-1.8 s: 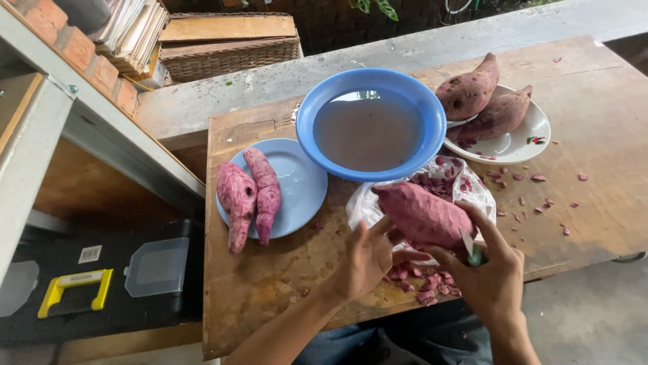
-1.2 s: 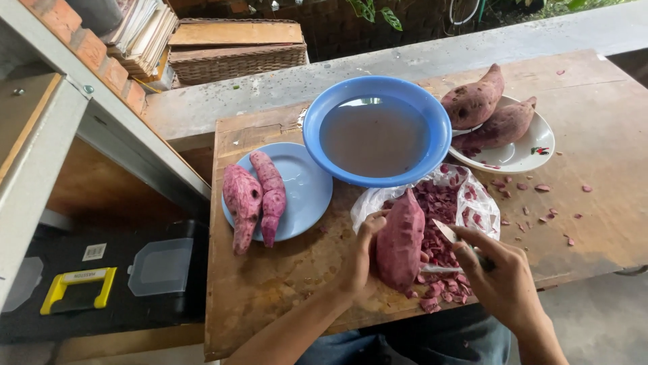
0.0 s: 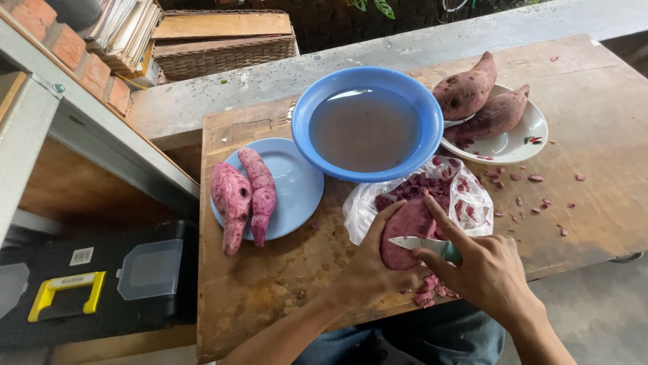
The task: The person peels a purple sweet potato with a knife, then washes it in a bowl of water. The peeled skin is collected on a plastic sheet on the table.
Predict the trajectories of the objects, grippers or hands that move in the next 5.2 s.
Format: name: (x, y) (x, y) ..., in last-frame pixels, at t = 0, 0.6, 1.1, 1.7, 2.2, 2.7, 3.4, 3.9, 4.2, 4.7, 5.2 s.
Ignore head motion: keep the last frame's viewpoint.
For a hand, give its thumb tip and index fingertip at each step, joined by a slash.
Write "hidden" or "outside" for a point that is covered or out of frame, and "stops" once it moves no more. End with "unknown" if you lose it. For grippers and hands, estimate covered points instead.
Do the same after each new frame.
large purple sweet potato: (408, 233) (406, 232) (404, 231) (405, 235) (403, 238) (404, 236) (393, 239) (388, 233) (391, 235) (396, 237) (397, 233)
knife with teal handle: (431, 246) (458, 247) (440, 239) (459, 233) (435, 240) (464, 215) (437, 238) (436, 227) (435, 232) (445, 232) (431, 231)
left hand: (423, 278)/(410, 203) (426, 273)/(408, 202) (421, 273)/(404, 199) (422, 274)/(407, 206) (423, 267)/(405, 206) (419, 275)/(409, 214) (410, 257)/(405, 203) (407, 246)/(402, 195) (409, 249)/(403, 198) (411, 249)/(403, 200) (410, 258)/(405, 198)
right hand: (419, 255)/(431, 198) (448, 251)/(443, 236) (424, 246)/(430, 195) (445, 237)/(443, 192) (423, 248)/(429, 193) (455, 216)/(439, 195) (424, 247)/(428, 194) (423, 230)/(428, 187) (426, 236)/(421, 185) (440, 230)/(459, 254) (427, 234)/(438, 248)

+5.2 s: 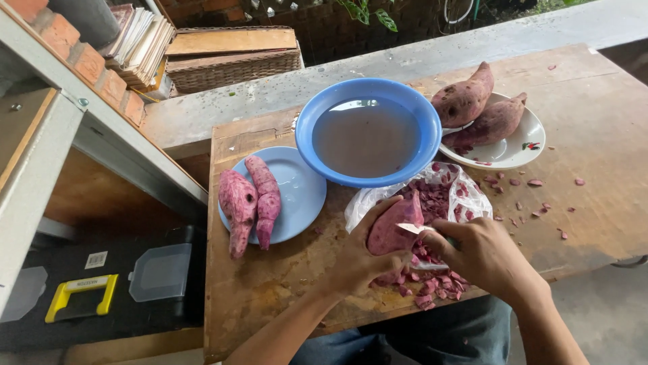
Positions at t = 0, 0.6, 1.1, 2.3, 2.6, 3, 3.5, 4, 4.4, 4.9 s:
large purple sweet potato: (395, 233) (391, 232) (394, 230) (392, 241) (387, 240) (389, 241) (392, 254) (401, 263) (391, 253) (403, 266)
knife with teal handle: (429, 232) (471, 231) (462, 255) (441, 230) (442, 232) (423, 253) (433, 240) (445, 242) (441, 247) (450, 239)
left hand: (408, 257)/(403, 200) (405, 254)/(400, 202) (409, 253)/(400, 200) (400, 251)/(403, 202) (390, 241)/(406, 212) (379, 217)/(408, 201) (391, 239)/(411, 214) (405, 257)/(422, 227) (393, 242)/(408, 213) (407, 260)/(421, 228)
right hand: (426, 235)/(437, 249) (478, 214)/(461, 254) (470, 229)/(454, 286) (433, 231)/(424, 189) (430, 235)/(418, 215) (412, 260)/(418, 197) (421, 248)/(427, 185) (432, 251)/(420, 216) (431, 252)/(423, 205) (434, 247)/(426, 217)

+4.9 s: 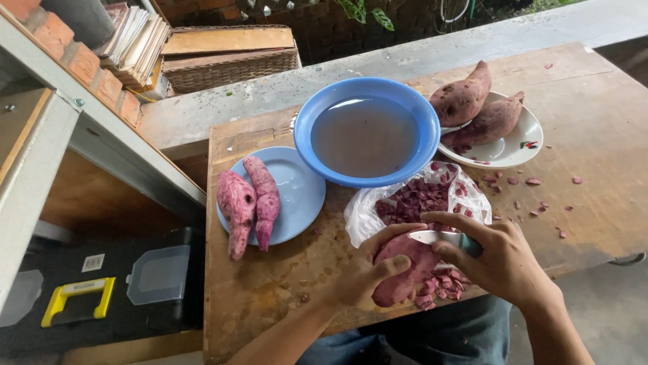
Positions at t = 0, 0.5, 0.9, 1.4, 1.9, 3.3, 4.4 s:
large purple sweet potato: (405, 268) (390, 245) (385, 240) (390, 247) (391, 245) (396, 248) (400, 233)
knife with teal handle: (452, 240) (441, 248) (419, 246) (417, 243) (439, 249) (440, 250) (459, 232)
left hand: (408, 261)/(423, 230) (384, 227)/(404, 212) (375, 216)/(407, 221) (385, 219)/(410, 211) (384, 222)/(406, 209) (373, 223)/(404, 211) (417, 266)/(399, 206)
right hand: (436, 249)/(427, 219) (429, 257)/(425, 221) (408, 255)/(419, 212) (407, 251)/(411, 202) (424, 255)/(425, 204) (430, 249)/(430, 245) (459, 243)/(459, 252)

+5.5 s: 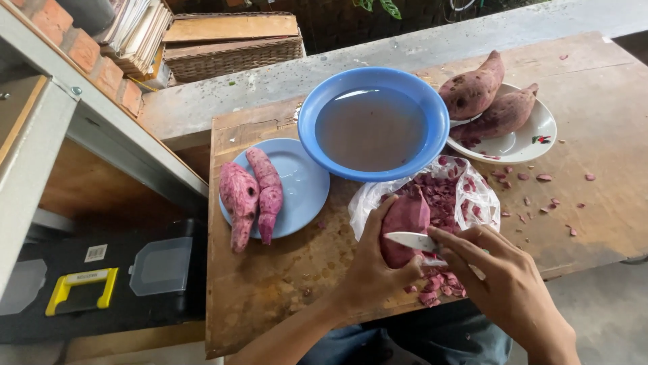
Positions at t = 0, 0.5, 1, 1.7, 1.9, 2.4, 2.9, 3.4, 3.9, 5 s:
large purple sweet potato: (405, 229) (404, 228) (402, 223) (405, 224) (404, 226) (407, 225) (410, 222) (439, 238) (406, 246) (391, 240)
knife with teal handle: (433, 244) (434, 254) (451, 242) (462, 222) (455, 219) (438, 242) (471, 202) (512, 223) (445, 281) (446, 263)
left hand: (420, 261)/(397, 198) (426, 264)/(398, 201) (419, 251)/(394, 198) (422, 261)/(391, 194) (421, 264)/(393, 193) (424, 263)/(394, 194) (422, 264)/(393, 193) (421, 272)/(397, 189) (387, 214)/(408, 204) (376, 222)/(407, 220)
right hand: (447, 258)/(432, 229) (434, 267)/(432, 234) (451, 259)/(451, 232) (464, 233)/(470, 220) (456, 231)/(461, 222) (439, 254)/(434, 237) (464, 220)/(465, 198) (483, 235)/(471, 232) (418, 281)/(414, 280) (453, 277)/(451, 282)

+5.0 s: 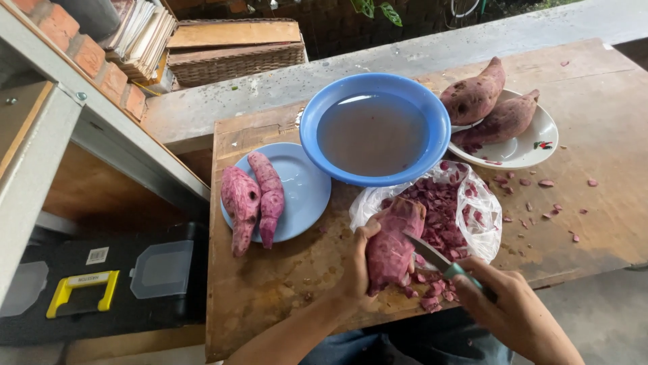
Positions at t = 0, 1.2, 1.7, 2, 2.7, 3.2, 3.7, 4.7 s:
large purple sweet potato: (393, 243) (394, 244) (387, 241) (385, 237) (378, 231) (387, 241) (389, 183) (374, 132)
knife with teal handle: (448, 268) (441, 257) (439, 266) (447, 253) (441, 230) (424, 235) stops
left hand: (378, 225)/(408, 223) (376, 222)/(404, 221) (375, 221)/(421, 237) (372, 222)/(414, 244) (362, 209)/(416, 209) (376, 223)/(416, 231) (401, 188)/(402, 160) (374, 150)/(373, 124)
right hand: (455, 281)/(453, 287) (449, 267)/(440, 265) (439, 277)/(433, 271) (448, 264)/(444, 258) (444, 248)/(443, 220) (424, 250)/(422, 224) (426, 142)/(417, 138) (376, 112)/(380, 128)

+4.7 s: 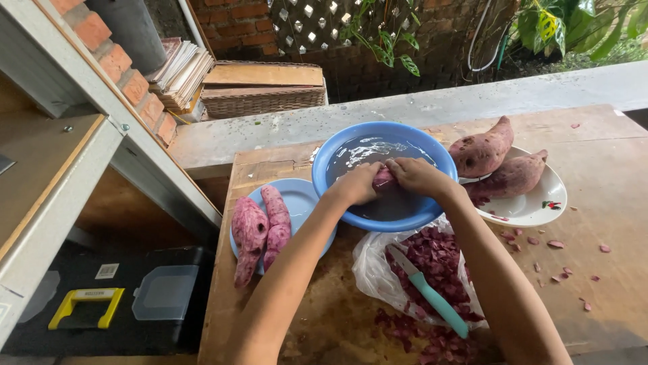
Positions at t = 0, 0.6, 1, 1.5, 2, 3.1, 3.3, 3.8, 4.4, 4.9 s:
large purple sweet potato: (384, 177) (386, 186) (390, 181) (388, 182) (393, 187) (388, 188) (389, 192) (384, 183) stops
left hand: (383, 195)/(384, 169) (366, 192)/(371, 188) (374, 185)/(387, 167) (388, 201)/(380, 169) (396, 209)/(384, 186) (381, 206)/(373, 185) (403, 211)/(386, 191) (394, 196)/(377, 177) (374, 171)/(378, 173) (393, 167)/(384, 185)
right hand: (387, 160)/(390, 175) (382, 200)/(380, 185) (381, 201)/(381, 182) (389, 162)/(391, 176) (392, 163)/(398, 183) (387, 168)/(394, 181) (376, 176)/(381, 190) (389, 173)/(395, 187) (377, 167)/(388, 188) (384, 163)/(385, 175)

